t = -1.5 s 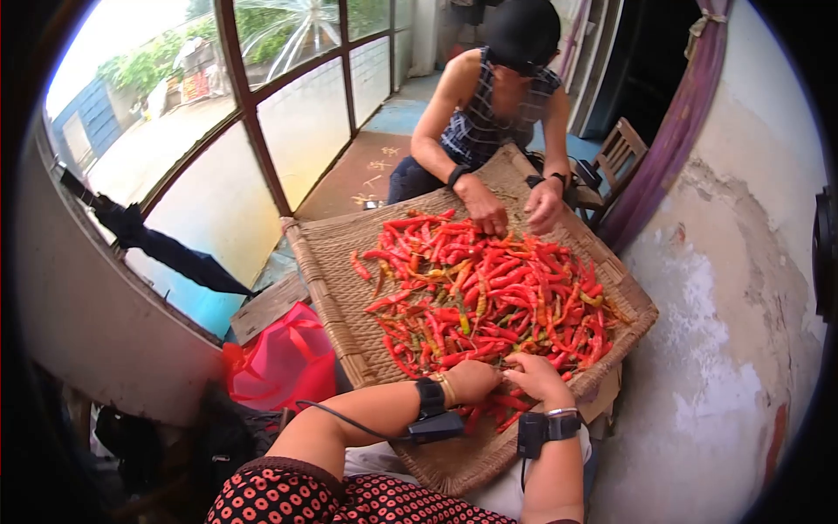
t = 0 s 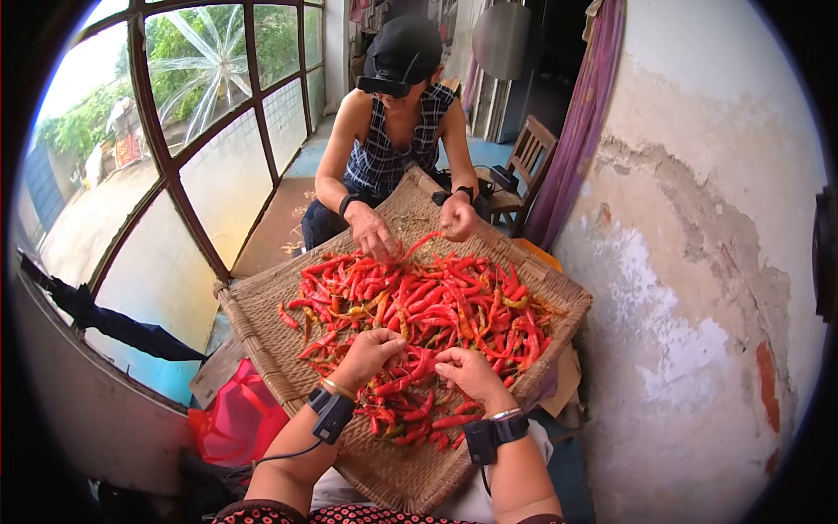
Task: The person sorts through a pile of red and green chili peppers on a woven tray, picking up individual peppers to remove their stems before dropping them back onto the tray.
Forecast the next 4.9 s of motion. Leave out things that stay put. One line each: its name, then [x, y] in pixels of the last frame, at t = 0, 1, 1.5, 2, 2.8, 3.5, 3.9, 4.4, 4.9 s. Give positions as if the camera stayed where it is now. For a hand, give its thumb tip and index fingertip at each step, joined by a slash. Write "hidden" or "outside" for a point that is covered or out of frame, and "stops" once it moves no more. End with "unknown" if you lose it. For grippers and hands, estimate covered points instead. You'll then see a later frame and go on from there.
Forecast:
orange-red chili pepper: hidden hidden [435, 355] [442, 359] [428, 354] [392, 304] hidden hidden hidden
plump red chili pepper: hidden hidden hidden hidden hidden hidden [430, 366] [431, 361] [399, 311]
left hand: [402, 339]/[404, 347] [402, 365]/[397, 343] [438, 391]/[437, 379] [444, 377]/[437, 365] [436, 358]/[435, 358] [402, 313]/[404, 303] [419, 387]/[423, 369] [416, 364]/[420, 360] [386, 324]/[390, 325]
right hand: [437, 366]/[435, 362] [444, 367]/[448, 359] [441, 357]/[439, 349] [449, 352]/[449, 336] [440, 359]/[437, 358] [457, 340]/[454, 338] [441, 362]/[441, 357] [430, 372]/[428, 363] [446, 363]/[451, 361]

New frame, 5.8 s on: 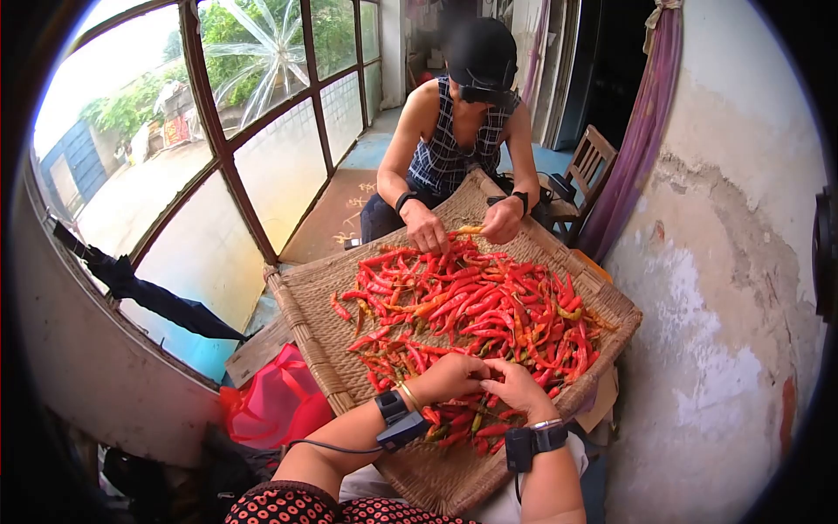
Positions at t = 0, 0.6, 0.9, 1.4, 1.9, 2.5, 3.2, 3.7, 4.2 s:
red chili pepper: hidden hidden hidden hidden [460, 370] [453, 302] hidden hidden hidden
left hand: [481, 386]/[485, 376] [478, 386]/[484, 378] [481, 399]/[485, 389] [448, 331]/[447, 316] [449, 382]/[448, 379] [443, 316]/[442, 307] [457, 336]/[465, 334] outside outside
right hand: [483, 383]/[479, 369] [487, 386]/[488, 382] [486, 385]/[486, 381] [501, 360]/[502, 356] [485, 375]/[488, 365] [509, 350]/[512, 343] [498, 364]/[502, 359] stops

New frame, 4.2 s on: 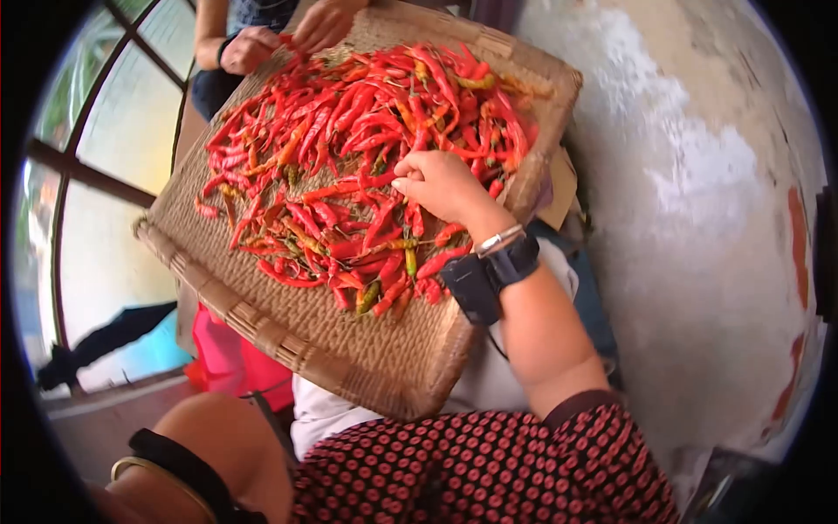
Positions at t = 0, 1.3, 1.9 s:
right hand: [392, 183]/[399, 173] [410, 199]/[415, 188] [413, 222]/[412, 212]

